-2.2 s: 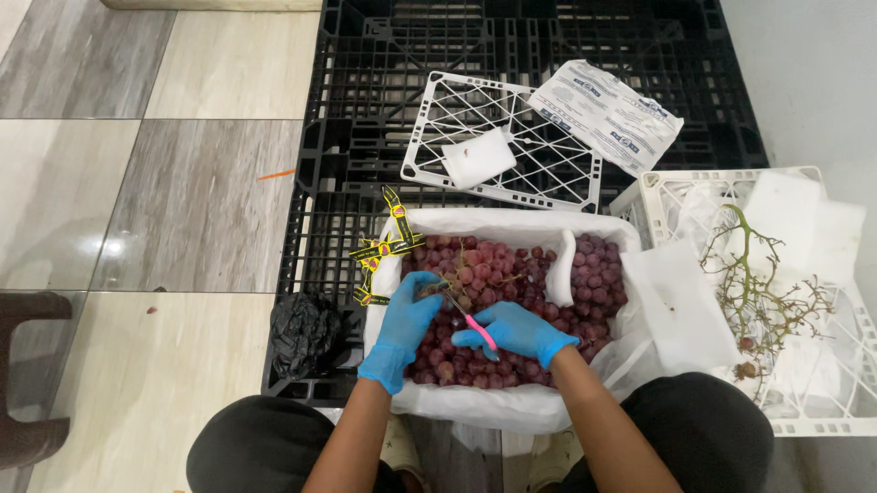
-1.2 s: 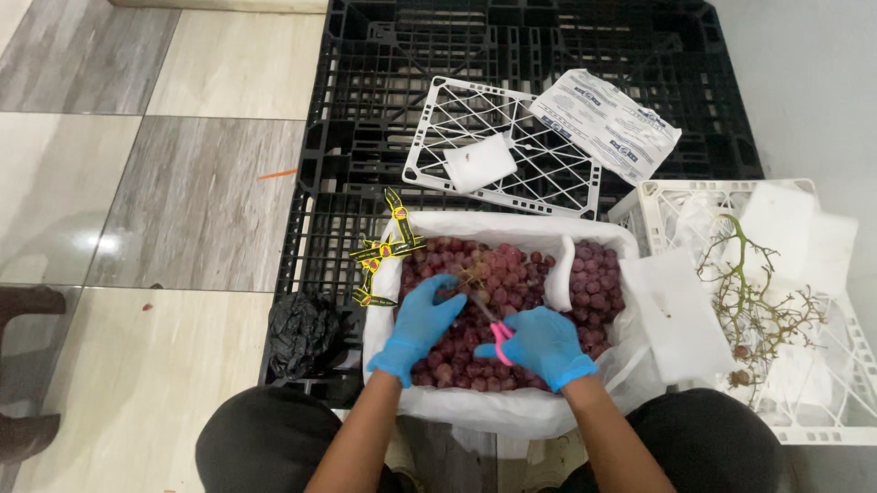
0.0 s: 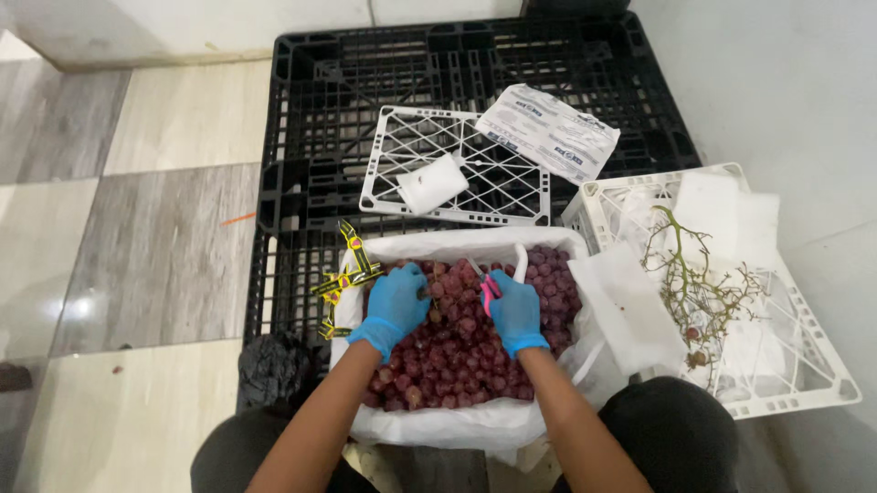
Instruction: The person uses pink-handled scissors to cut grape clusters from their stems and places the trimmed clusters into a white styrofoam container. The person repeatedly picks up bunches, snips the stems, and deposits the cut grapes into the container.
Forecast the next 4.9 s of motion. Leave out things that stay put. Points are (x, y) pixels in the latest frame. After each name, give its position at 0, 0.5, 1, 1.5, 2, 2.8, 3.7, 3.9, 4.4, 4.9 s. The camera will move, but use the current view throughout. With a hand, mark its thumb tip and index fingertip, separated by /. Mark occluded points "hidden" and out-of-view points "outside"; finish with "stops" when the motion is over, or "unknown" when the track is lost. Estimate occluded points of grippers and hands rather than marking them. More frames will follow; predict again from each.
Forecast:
pink-handled scissors: (486, 286) (446, 253) (482, 324) (458, 342) (460, 338) (464, 339) (479, 365) (478, 361) (480, 367) (484, 359)
bunch of red grapes: (455, 294) (453, 296) (433, 305) (421, 311) (425, 313) (430, 321) (428, 358) (429, 362) (434, 368) (437, 365)
left hand: (428, 297)/(422, 293) (442, 300)/(443, 272) (421, 312)/(414, 306) (406, 305)/(396, 305) (414, 317)/(401, 317) (408, 315)/(399, 314) (411, 333)/(406, 335) (413, 334)/(408, 335) (423, 346)/(414, 347) (426, 346)/(419, 349)
right hand: (484, 280)/(490, 280) (450, 263)/(454, 250) (465, 355)/(463, 329) (443, 367)/(460, 374) (449, 348)/(454, 377) (448, 353)/(462, 376) (475, 404)/(501, 386) (474, 403)/(497, 388) (474, 403)/(500, 399) (479, 398)/(509, 389)

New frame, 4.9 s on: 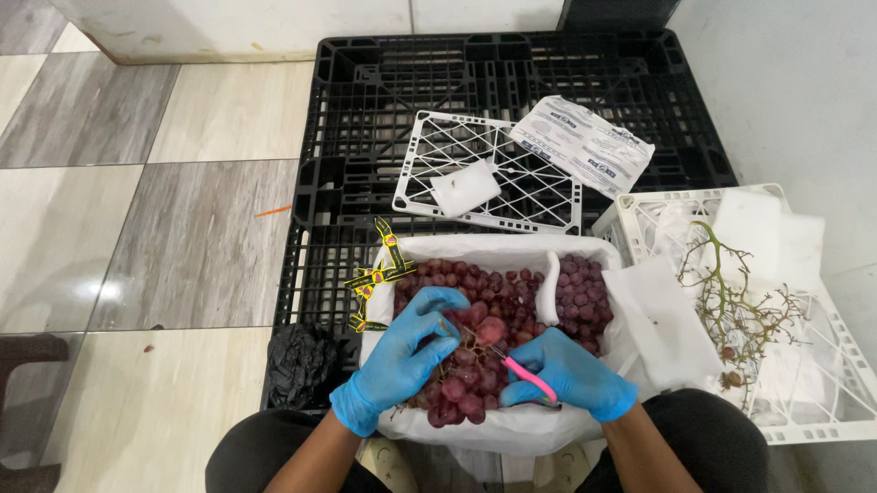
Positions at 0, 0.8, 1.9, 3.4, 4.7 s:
bunch of red grapes: (466, 364) (458, 343) (463, 360) (456, 344) (456, 350)
left hand: (456, 345)/(448, 347) (449, 333)/(444, 330) (455, 338)/(449, 340) (445, 330)/(443, 326) (437, 333)/(435, 331)
right hand: (504, 401)/(534, 395) (511, 417)/(537, 408) (505, 412)/(525, 413) (511, 395)/(517, 407) (489, 399)/(510, 400)

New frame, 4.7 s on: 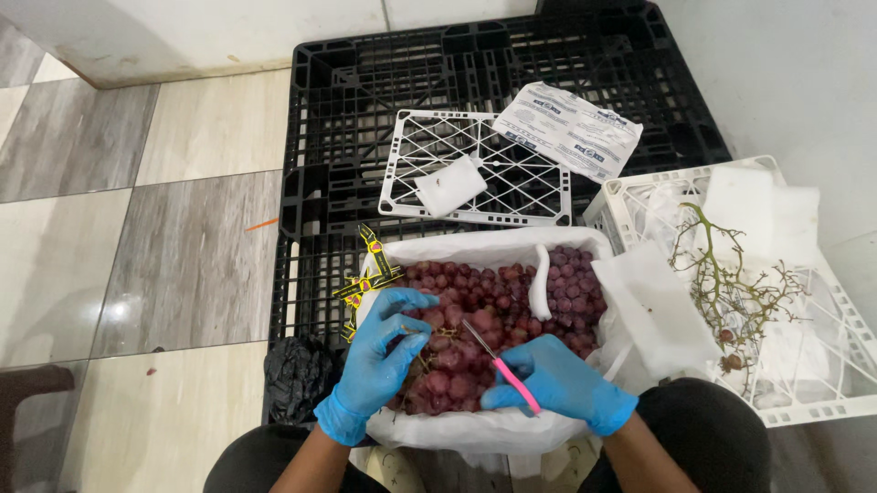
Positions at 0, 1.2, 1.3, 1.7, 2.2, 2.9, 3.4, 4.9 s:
pink-handled scissors: (499, 364) (475, 396) (470, 394) (471, 387) (481, 372) (478, 368) (484, 368) (483, 348)
bunch of red grapes: (448, 353) (407, 347) (408, 349) (428, 356) (434, 363) (428, 364) (395, 357) (434, 343)
left hand: (428, 338)/(426, 336) (360, 317)/(371, 319) (360, 320)/(371, 321) (398, 367)/(401, 358) (423, 379)/(422, 371) (398, 361)/(399, 359) (359, 333)/(364, 337) (416, 328)/(424, 324)
right hand: (486, 400)/(508, 399) (470, 437)/(478, 442) (462, 428)/(468, 433) (455, 416)/(471, 412) (465, 409)/(483, 391) (468, 397)/(480, 403) (475, 416)/(501, 374) (475, 377)/(499, 348)

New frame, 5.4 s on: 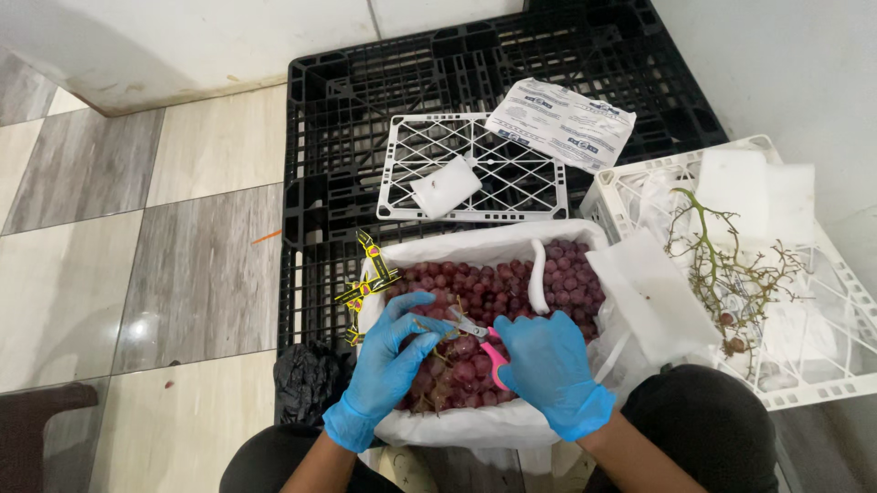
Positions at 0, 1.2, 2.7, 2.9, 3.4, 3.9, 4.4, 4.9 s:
pink-handled scissors: (485, 340) (488, 363) (479, 358) (485, 365) (480, 366) (471, 366) (465, 360) (478, 359)
bunch of red grapes: (445, 353) (443, 343) (450, 340) (450, 338) (451, 337) (446, 335) (447, 335) (435, 326)
left hand: (435, 341)/(441, 337) (423, 312)/(421, 315) (428, 312)/(431, 313) (423, 308)/(427, 310) (429, 310)/(431, 311) (420, 306)/(425, 309) (421, 308)/(426, 308) (402, 297)/(413, 297)
right hand: (505, 366)/(504, 339) (476, 384)/(491, 400) (463, 390)/(507, 382) (470, 403)/(508, 383) (470, 409)/(508, 373) (453, 401)/(490, 374) (446, 393)/(485, 373) (465, 390)/(502, 373)

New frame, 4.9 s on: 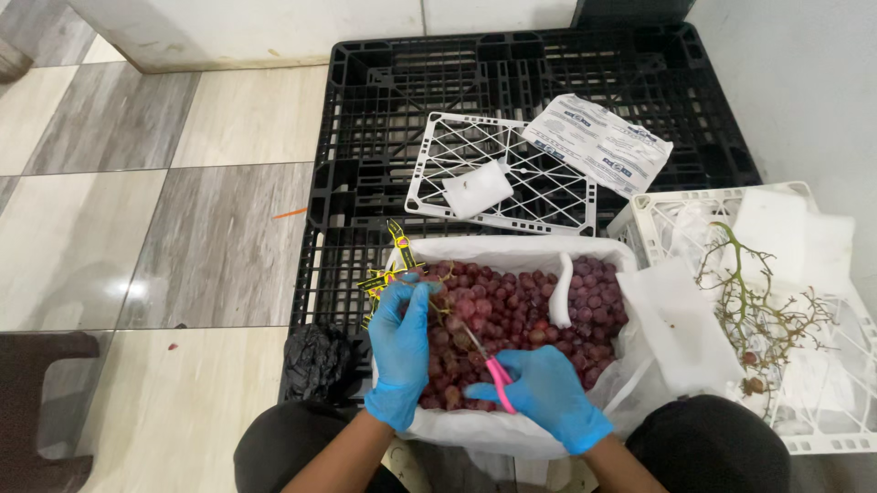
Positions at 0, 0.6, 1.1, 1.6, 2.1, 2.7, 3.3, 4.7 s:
pink-handled scissors: (491, 364) (496, 337) (535, 314) (501, 348) (508, 340) (503, 342) (494, 349) (497, 363)
bunch of red grapes: (454, 326) (455, 324) (467, 331) (466, 325) (476, 327) (473, 331) (460, 329) (430, 347)
left hand: (425, 292)/(435, 294) (428, 290)/(429, 298) (445, 299)/(450, 304) (443, 300)/(442, 302) (457, 308)/(459, 314) (451, 310)/(455, 316) (420, 298)/(430, 296) (380, 300)/(392, 297)
right hand: (474, 393)/(512, 382) (469, 344)/(489, 333) (506, 317)/(521, 296) (481, 378)/(520, 375) (487, 360)/(511, 373) (483, 363)/(517, 369) (480, 369)/(487, 378) (488, 387)/(494, 397)

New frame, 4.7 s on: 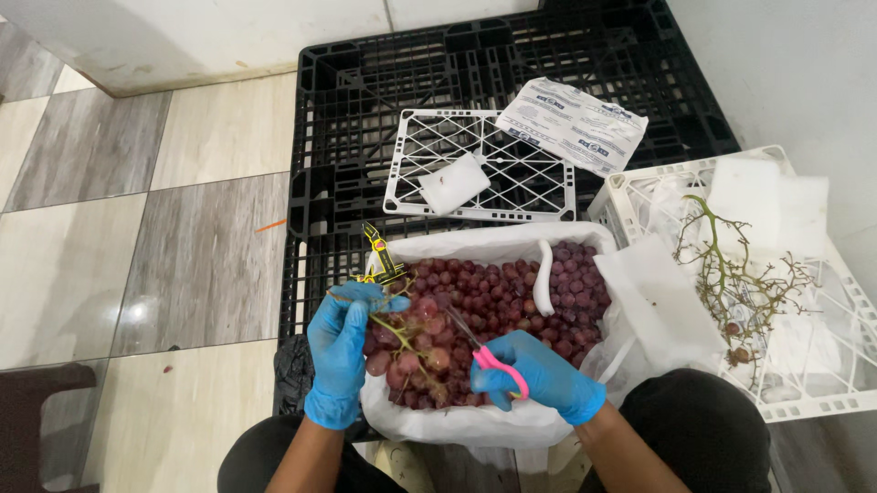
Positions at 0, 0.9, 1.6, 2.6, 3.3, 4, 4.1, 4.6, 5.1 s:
pink-handled scissors: (484, 356) (494, 374) (495, 356) (511, 372) (506, 390) (492, 375) (492, 373) (502, 381) (503, 349)
bunch of red grapes: (415, 346) (413, 360) (433, 342) (435, 352) (446, 374) (450, 365) (450, 364) (436, 347) (441, 348)
left hand: (361, 305)/(373, 300) (383, 319)/(392, 318) (401, 309)/(410, 315) (397, 320)/(409, 320) (424, 329)/(431, 336) (430, 326)/(439, 331) (431, 325)/(436, 332) (396, 306)/(408, 305) (401, 308)/(414, 301)
right hand: (477, 380)/(485, 390) (491, 404)/(501, 413) (481, 395)/(505, 379) (502, 417)/(531, 394) (503, 433)/(528, 409) (487, 414)/(509, 408) (487, 411)/(507, 407) (498, 409)/(506, 420) (487, 380)/(498, 384)

